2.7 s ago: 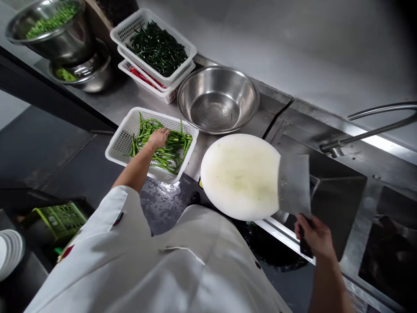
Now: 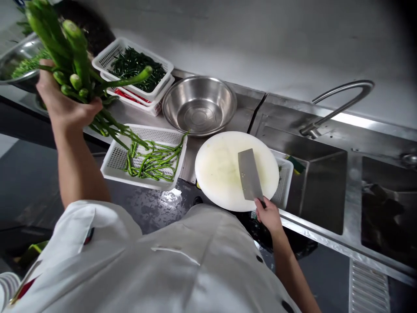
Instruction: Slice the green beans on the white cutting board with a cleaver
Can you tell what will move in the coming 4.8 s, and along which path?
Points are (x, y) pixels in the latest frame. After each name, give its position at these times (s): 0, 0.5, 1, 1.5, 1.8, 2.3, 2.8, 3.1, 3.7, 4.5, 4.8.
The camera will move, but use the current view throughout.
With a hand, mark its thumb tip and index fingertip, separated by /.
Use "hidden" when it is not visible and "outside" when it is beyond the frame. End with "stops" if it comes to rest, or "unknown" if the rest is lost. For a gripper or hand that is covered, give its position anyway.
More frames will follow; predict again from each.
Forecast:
steel cleaver: (251, 177) (251, 176) (259, 178) (274, 188) (274, 186) (278, 191) (265, 192) (263, 192) (256, 191) (241, 179) (249, 184)
bunch of green beans: (81, 87) (157, 114) (200, 129) (227, 139) stops
long green bean: hidden hidden hidden hidden hidden (220, 171) (227, 179) (228, 181) (226, 181) (224, 179) (226, 182)
right hand: (253, 198)/(254, 203) (254, 197)/(256, 203) (258, 196)/(262, 202) (272, 209)/(272, 216) (275, 208)/(275, 214) (286, 216)/(289, 225) (291, 218)/(288, 218) (295, 219)/(290, 215) (279, 214)/(276, 209) (264, 200)/(261, 195) (274, 204)/(271, 200)

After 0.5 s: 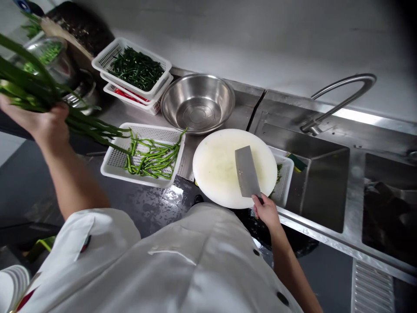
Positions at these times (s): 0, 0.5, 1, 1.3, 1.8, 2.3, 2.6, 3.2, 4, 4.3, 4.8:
steel cleaver: (248, 174) (257, 176) (271, 186) (271, 184) (276, 188) (263, 190) (261, 190) (254, 189) (238, 177) (247, 182) (238, 181)
bunch of green beans: (153, 112) (197, 127) (226, 137) stops
long green bean: hidden hidden hidden hidden (219, 169) (225, 177) (226, 179) (224, 179) stops
right hand: (251, 195)/(253, 201) (255, 194)/(259, 200) (269, 206)/(269, 214) (272, 206)/(273, 212) (283, 214)/(286, 223) (288, 216)/(285, 216) (292, 217)/(287, 213) (276, 212)/(273, 207) (261, 198)/(258, 193) (271, 202)/(269, 198) (259, 201)/(257, 197)

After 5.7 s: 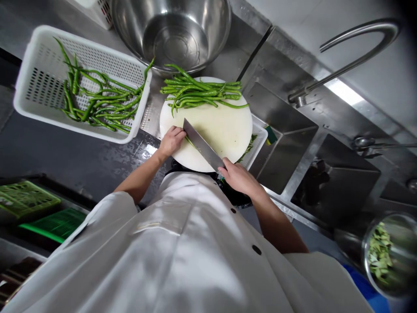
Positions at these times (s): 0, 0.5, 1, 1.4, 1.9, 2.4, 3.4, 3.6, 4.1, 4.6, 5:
steel cleaver: (204, 147) (199, 151) (232, 139) (220, 151) (217, 153) (221, 155) (209, 150) (204, 145) (214, 147) (198, 143) (219, 144)
long green bean: (188, 139) (211, 149) (219, 142) (226, 136) stops
long green bean: hidden hidden (205, 114) (195, 139) (180, 111) (196, 142) (190, 142) (191, 140) (190, 143) (190, 143) (194, 143)
left hand: (184, 134)/(187, 137) (186, 110)/(187, 109) (198, 110)/(199, 109) (196, 143)/(199, 141) (173, 109)/(176, 108) (196, 147)/(198, 145) (193, 146)/(197, 147) (194, 145)/(197, 147) (185, 141)/(188, 141) (185, 141)/(189, 141) (188, 138)/(191, 138)
right hand: (219, 168)/(220, 166) (214, 171)/(213, 171) (236, 162)/(236, 165) (233, 176)/(234, 172) (230, 178)/(229, 176) (233, 181)/(232, 178) (221, 176)/(223, 172) (219, 172)/(220, 168) (228, 172)/(229, 168) (216, 166)/(216, 161) (230, 168)/(230, 167)

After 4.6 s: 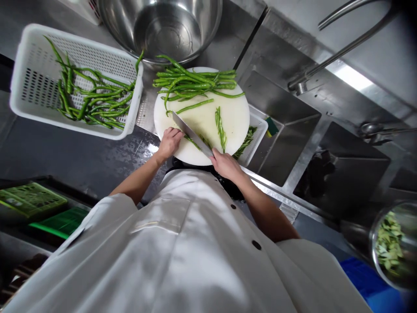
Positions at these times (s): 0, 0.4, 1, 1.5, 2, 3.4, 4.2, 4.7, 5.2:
steel cleaver: (193, 136) (215, 136) (210, 147) (201, 139) (203, 131) (202, 155) (215, 148) (211, 149) (200, 135)
long green bean: (185, 136) (188, 136) (194, 141) (193, 141) (190, 140) (206, 138) hidden hidden hidden
long green bean: (192, 106) (192, 106) (192, 106) (192, 106) (192, 106) (191, 106) (192, 136) (189, 134) (186, 131)
left hand: (181, 136)/(185, 136) (183, 132)/(187, 132) (190, 138)/(192, 139) (189, 138)/(192, 140) (186, 135)/(191, 137) (177, 114)/(179, 114) (192, 141)/(195, 140) stops
right hand: (212, 159)/(213, 154) (227, 160)/(227, 159) (226, 173)/(227, 170) (214, 166)/(215, 163) (214, 156)/(215, 152) (219, 177)/(219, 174) (230, 175)/(231, 172) (223, 171)/(223, 168) (215, 162)/(215, 158)

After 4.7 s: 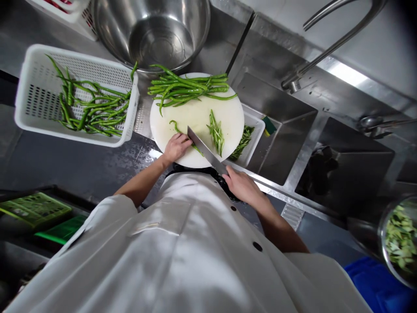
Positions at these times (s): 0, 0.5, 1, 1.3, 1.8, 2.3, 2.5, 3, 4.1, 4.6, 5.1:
steel cleaver: (207, 151) (195, 138) (194, 139) (193, 139) (192, 137) (185, 133) (192, 140) (211, 133) (205, 134) (214, 150) (209, 151)
long green bean: (184, 137) (182, 135) (181, 130) (179, 130) (177, 128) (176, 130) (175, 128) hidden hidden hidden hidden
left hand: (189, 143)/(192, 144) (187, 142)/(191, 143) (180, 132)/(184, 135) (178, 132)/(183, 135) (171, 126)/(174, 128) (173, 127)/(175, 131) (168, 106)/(170, 106) (168, 78)/(168, 77) (166, 119)/(167, 119) (192, 141)/(196, 142) (192, 142)/(197, 143)
right hand: (220, 173)/(220, 169) (211, 164)/(212, 160) (208, 163)/(209, 160) (204, 160)/(206, 157) (204, 163)/(208, 159) (199, 156)/(201, 152) (202, 163)/(204, 160) (218, 155)/(216, 155) (215, 165)/(217, 160) (228, 177)/(229, 174) (219, 172)/(220, 169)

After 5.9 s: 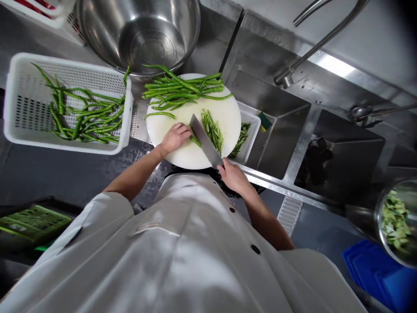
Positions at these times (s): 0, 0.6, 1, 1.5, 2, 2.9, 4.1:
steel cleaver: (206, 143) (199, 133) (207, 141) (206, 139) (202, 149) (206, 150) (201, 151)
green bean piece: (161, 114) (161, 114) (161, 114) (161, 114) (166, 118) (184, 141) (186, 144)
left hand: (187, 134)/(191, 136) (191, 134)/(195, 137) (191, 133)/(195, 136) (190, 132)/(193, 134) (168, 118)/(171, 118) (179, 139)/(184, 139) (182, 141)/(185, 142)
right hand: (219, 166)/(219, 162) (212, 158)/(213, 154) (217, 162)/(219, 159) (218, 162)/(220, 156) (220, 171)/(220, 168) (221, 173)/(222, 168) (221, 174)/(221, 172)

